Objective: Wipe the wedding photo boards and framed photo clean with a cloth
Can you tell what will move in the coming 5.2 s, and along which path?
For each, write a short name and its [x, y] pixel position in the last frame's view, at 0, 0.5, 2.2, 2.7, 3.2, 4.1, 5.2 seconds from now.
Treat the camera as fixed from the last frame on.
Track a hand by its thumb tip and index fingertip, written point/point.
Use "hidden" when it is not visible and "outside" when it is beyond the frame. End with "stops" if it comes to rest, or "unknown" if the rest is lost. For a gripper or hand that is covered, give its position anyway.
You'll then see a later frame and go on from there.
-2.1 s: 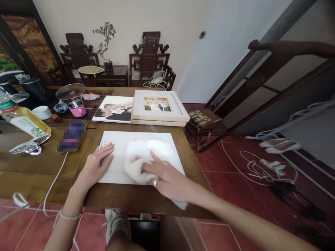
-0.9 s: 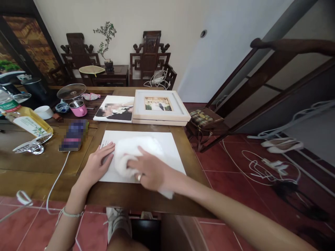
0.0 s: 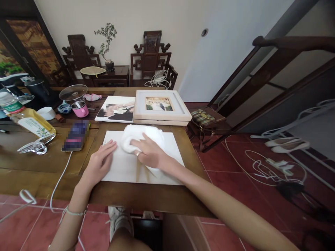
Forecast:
white fluffy cloth: [142, 141] [134, 173] [168, 149] [172, 162] [168, 142] [159, 139] [138, 162]
left hand: [114, 155]/[120, 146] [111, 151]/[119, 142] [119, 158]/[120, 145] [118, 156]/[119, 143] [115, 154]/[117, 142] stops
right hand: [136, 152]/[129, 153] [133, 197]/[127, 202] [170, 155]/[164, 156] [179, 178]/[169, 176] [167, 147]/[159, 148] [152, 138]/[145, 136] [134, 182]/[126, 184]

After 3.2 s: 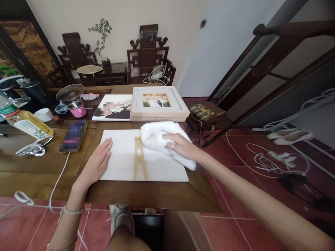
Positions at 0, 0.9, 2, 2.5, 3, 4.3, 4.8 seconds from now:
white fluffy cloth: [165, 139] [156, 136] [135, 160] [138, 141] [130, 168] [169, 161] [158, 133]
right hand: [164, 144]/[157, 145] [148, 136]/[142, 134] [131, 181]/[123, 183] [125, 143]/[119, 144] [130, 181]/[127, 190] [178, 175]/[168, 175] [172, 148]/[152, 146]

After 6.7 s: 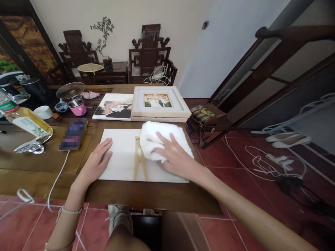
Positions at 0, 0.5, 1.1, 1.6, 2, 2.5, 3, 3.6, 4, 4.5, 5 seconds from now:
white fluffy cloth: [163, 142] [163, 147] [146, 175] [139, 138] [137, 183] [134, 138] [139, 146] [122, 173] [142, 145] [119, 131] [165, 149]
left hand: [113, 152]/[114, 141] [113, 152]/[114, 142] [113, 153]/[113, 141] [113, 152]/[114, 141] [112, 152]/[115, 142] [111, 152]/[115, 141] [111, 151]/[115, 141] [102, 142]/[109, 139] [113, 151]/[116, 143] stops
right hand: [168, 160]/[151, 155] [169, 167]/[149, 160] [149, 206]/[135, 205] [131, 155]/[121, 148] [140, 221]/[129, 216] [127, 155]/[117, 149] [136, 166]/[126, 160] [118, 202]/[107, 200] [139, 158]/[133, 161] [112, 134]/[106, 138] [167, 169]/[158, 168]

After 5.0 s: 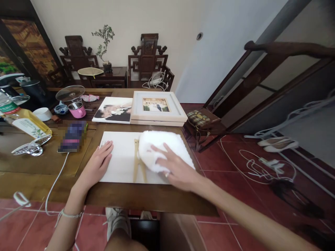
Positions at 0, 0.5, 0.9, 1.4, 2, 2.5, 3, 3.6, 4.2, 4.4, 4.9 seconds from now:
white fluffy cloth: [163, 151] [158, 139] [165, 158] [178, 127] [174, 174] [161, 138] [161, 155] [150, 181] [148, 145] [148, 179] [140, 138]
right hand: [166, 171]/[157, 170] [156, 149]/[149, 150] [171, 179]/[160, 180] [189, 146]/[180, 154] [189, 200]/[166, 201] [170, 153]/[151, 151] [176, 175]/[149, 170] [153, 209]/[134, 206] [144, 162]/[132, 161] [135, 202]/[132, 203] [135, 149]/[124, 146]

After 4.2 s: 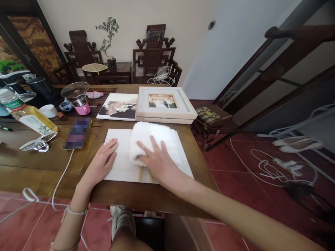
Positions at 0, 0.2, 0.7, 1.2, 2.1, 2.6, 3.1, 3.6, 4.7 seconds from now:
white fluffy cloth: [154, 144] [153, 179] [145, 136] [147, 162] [143, 153] [130, 175] [145, 140] [136, 130] [171, 135]
left hand: [117, 153]/[120, 143] [117, 153]/[121, 143] [117, 153]/[121, 143] [117, 153]/[121, 143] [116, 153]/[121, 143] [106, 146]/[114, 140] [118, 153]/[120, 144] [117, 153]/[120, 144] unknown
right hand: [149, 161]/[137, 159] [140, 202]/[137, 202] [140, 148]/[128, 144] [140, 187]/[130, 183] [142, 174]/[130, 171] [115, 198]/[115, 198] [149, 157]/[132, 152] [131, 139]/[120, 138] [176, 150]/[158, 146]

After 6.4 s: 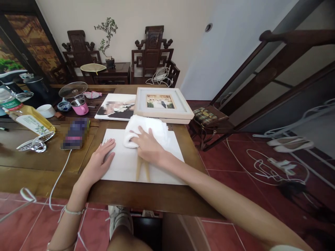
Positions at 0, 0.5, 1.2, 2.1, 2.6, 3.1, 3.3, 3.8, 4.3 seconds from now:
white fluffy cloth: [146, 135] [143, 164] [143, 178] [139, 168] [135, 142] [137, 178] [144, 152] [126, 132] [172, 151]
left hand: [116, 153]/[118, 144] [116, 154]/[118, 144] [114, 153]/[118, 143] [114, 153]/[119, 143] [106, 147]/[113, 139] [109, 150]/[117, 141] [112, 152]/[118, 143] stops
right hand: [142, 147]/[129, 141] [141, 189]/[127, 185] [135, 208]/[123, 201] [133, 193]/[123, 190] [120, 156]/[117, 153] [127, 209]/[120, 205] [144, 170]/[130, 167] [123, 139]/[109, 140] [182, 173]/[160, 167]

